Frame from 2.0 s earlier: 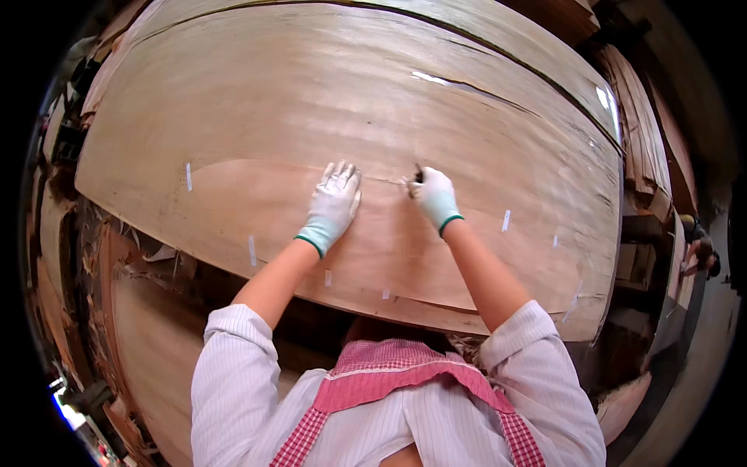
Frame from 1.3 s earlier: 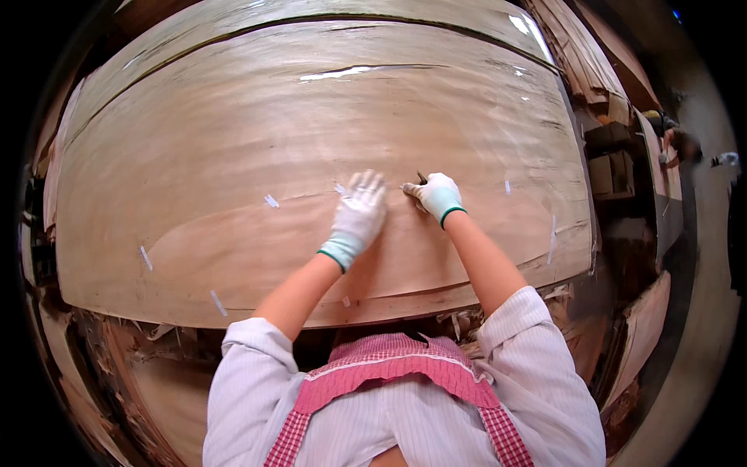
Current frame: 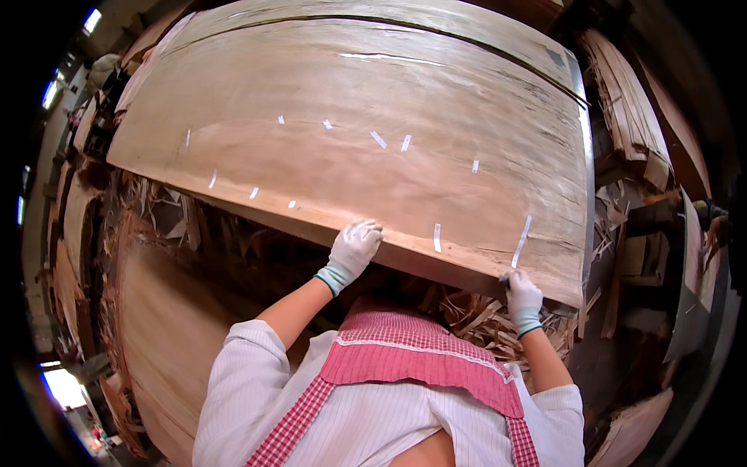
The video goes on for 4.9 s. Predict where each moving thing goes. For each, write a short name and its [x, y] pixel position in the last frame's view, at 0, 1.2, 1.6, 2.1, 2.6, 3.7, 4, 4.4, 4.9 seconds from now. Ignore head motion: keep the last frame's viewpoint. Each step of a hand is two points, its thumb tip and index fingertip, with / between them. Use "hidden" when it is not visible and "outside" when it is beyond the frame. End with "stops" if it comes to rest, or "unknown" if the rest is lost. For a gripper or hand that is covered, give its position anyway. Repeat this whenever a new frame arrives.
small dark knife: [505, 278] [596, 182] [534, 261] [543, 323] [569, 364] [639, 218] [643, 195] [709, 227] hidden
large pale veneer sheet: [356, 117] [327, 82] [399, 101] [453, 86] stops
long rounded veneer offcut: hidden [326, 246] [264, 266] hidden hidden hidden hidden hidden hidden
veneer strip with red knot: hidden hidden hidden [654, 166] [654, 166] [654, 166] [657, 166] [682, 163] [670, 121]
left hand: [377, 243]/[379, 237] [354, 274]/[353, 268] [360, 287]/[369, 282] unknown
right hand: [510, 287]/[512, 273] [594, 185]/[601, 166] [531, 269]/[540, 256] [539, 327]/[545, 319] [570, 361]/[571, 359] [646, 207]/[644, 211] [652, 183]/[650, 186] [702, 219]/[703, 222] [701, 172]/[701, 171]

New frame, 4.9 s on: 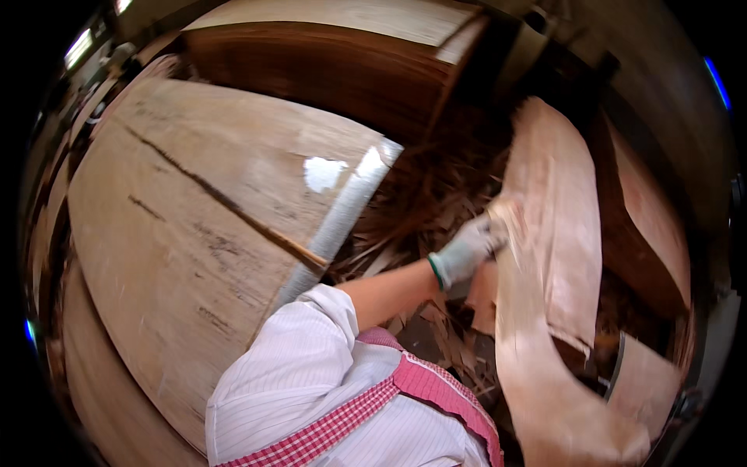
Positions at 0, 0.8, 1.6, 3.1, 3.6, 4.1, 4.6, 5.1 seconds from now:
small dark knife: hidden hidden [351, 155] [256, 156] [394, 187] [275, 147] [365, 153] [266, 124]
veneer strip with red knot: [525, 321] [279, 139] [277, 153] [266, 169] [267, 163] [267, 163] [266, 157] [235, 138]
left hand: [504, 237]/[510, 227] [303, 171]/[301, 175] [278, 187]/[272, 192] [252, 153]/[249, 140] [258, 150]/[251, 141] [257, 155]/[249, 138] [269, 152]/[267, 149] [301, 157]/[296, 156]
right hand: [609, 411]/[617, 401] [371, 172]/[373, 170] [347, 161]/[348, 163] [254, 158]/[261, 159] [389, 191]/[391, 188] [286, 149]/[290, 147] [363, 159]/[363, 155] [268, 129]/[270, 127]

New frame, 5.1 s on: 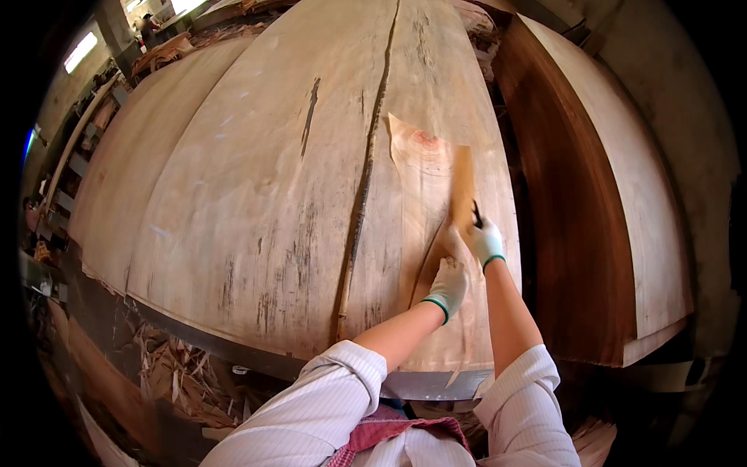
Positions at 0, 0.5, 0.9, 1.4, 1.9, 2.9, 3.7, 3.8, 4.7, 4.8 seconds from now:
small dark knife: [477, 216] [616, 352] [512, 437] [527, 414] [496, 408] [334, 392] [369, 425] [363, 422] hidden hidden
veneer strip with red knot: [444, 187] [625, 270] [523, 398] [509, 387] [464, 399] hidden hidden hidden hidden hidden
long thin wooden stick: [370, 152] [370, 152] [370, 152] [332, 172] [197, 206] [217, 233] stops
white paper tape strip: hidden hidden hidden hidden hidden [301, 388] [260, 404] [267, 405] [263, 371] [263, 368]
left hand: [457, 284]/[457, 272] [455, 274]/[453, 267] [378, 302]/[367, 280] [291, 316]/[284, 313] [199, 343]/[185, 331] [335, 425]/[339, 422] [335, 428]/[341, 416] [342, 421]/[344, 414] [286, 360]/[283, 358] [230, 373]/[230, 372]
right hand: [472, 224]/[476, 221] [610, 347]/[618, 342] [508, 438]/[511, 437] [518, 417]/[520, 415] [491, 418]/[494, 417] [329, 401]/[334, 398] [361, 430]/[363, 420] [356, 426]/[358, 416] [328, 376]/[336, 372] [326, 375]/[330, 367]

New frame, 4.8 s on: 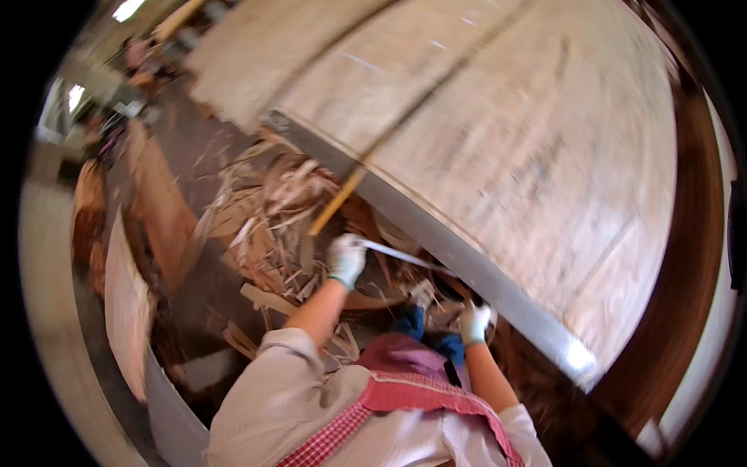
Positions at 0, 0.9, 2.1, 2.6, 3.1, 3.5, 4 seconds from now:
small dark knife: hidden hidden [635, 261] [656, 328] [675, 332] [589, 299] [603, 253]
white paper tape strip: [403, 256] [560, 337] [626, 251] [635, 354] [674, 319] [627, 317] hidden
left hand: [359, 244]/[356, 243] [532, 276]/[534, 263] [617, 211]/[618, 195] [605, 220]/[601, 204] [556, 312]/[553, 304] [569, 304]/[566, 287] [587, 270]/[589, 249]
right hand: [465, 294]/[471, 289] [578, 400]/[580, 396] [628, 255]/[625, 259] [657, 326]/[655, 326] [672, 336]/[674, 329] [579, 296]/[575, 294] [596, 259]/[597, 255]

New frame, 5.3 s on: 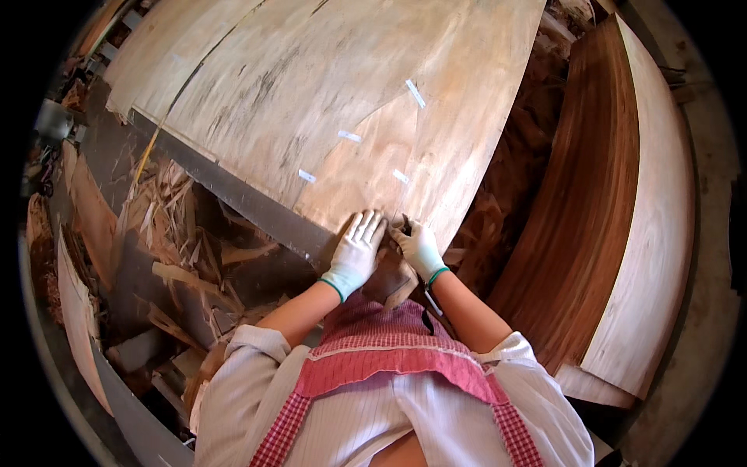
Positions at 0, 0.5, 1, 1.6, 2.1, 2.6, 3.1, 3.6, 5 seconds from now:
small dark knife: [407, 228] [454, 260] [494, 186] [519, 163] [487, 199] [543, 284] hidden hidden hidden
large pale veneer sheet: [333, 47] [333, 47] [339, 43] [341, 33] [343, 33] [328, 17] stops
white paper tape strip: [430, 298] [437, 255] [460, 252] [457, 231] [456, 251] [561, 309] hidden hidden hidden
pointed veneer offcut with hole: hidden hidden [349, 206] [360, 201] [328, 252] [307, 266] [305, 324] [368, 329] hidden
long pinkish rectangular veneer strip: hidden hidden hidden hidden hidden hidden [321, 448] [319, 453] [105, 416]
left hand: [384, 247]/[382, 220] [320, 252]/[324, 243] [318, 233]/[307, 223] [327, 242]/[328, 225] [407, 263]/[409, 248] [327, 309]/[326, 301] [323, 331]/[324, 330] [286, 435]/[280, 441] [131, 373]/[115, 359]
right hand: [390, 232]/[391, 232] [440, 257]/[438, 256] [478, 184]/[471, 189] [502, 153]/[486, 155] [470, 200]/[463, 204] [538, 295]/[535, 290] [460, 340]/[455, 338] [441, 359]/[437, 354] [528, 313]/[511, 300]

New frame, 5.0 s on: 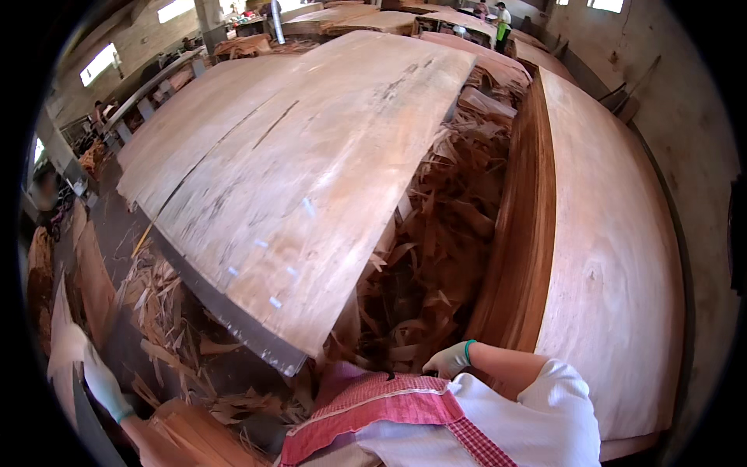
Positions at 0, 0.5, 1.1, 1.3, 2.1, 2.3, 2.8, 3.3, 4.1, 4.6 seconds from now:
small dark knife: hidden hidden [514, 151] [482, 94] [417, 33] [424, 32] [440, 60] [449, 77] [421, 75] [365, 127]
long pinkish rectangular veneer strip: [64, 344] [296, 28] [396, 51] [403, 62] [396, 57] [394, 51] [401, 68] [405, 84] [393, 89] [378, 92]
left hand: [91, 345]/[85, 336] [276, 57]/[282, 44] [400, 68]/[401, 65] [416, 73]/[417, 69] [386, 107]/[385, 111] [365, 114]/[364, 114] [388, 113]/[385, 114] [393, 118]/[390, 120] [375, 122]/[365, 124] [369, 126]/[358, 125]
right hand: [439, 388]/[425, 378] [480, 305]/[472, 300] [508, 152]/[512, 156] [476, 92]/[475, 99] [407, 22]/[406, 23] [414, 20]/[414, 21] [430, 52]/[432, 52] [439, 68]/[440, 69] [424, 75]/[420, 76] [371, 123]/[369, 127]

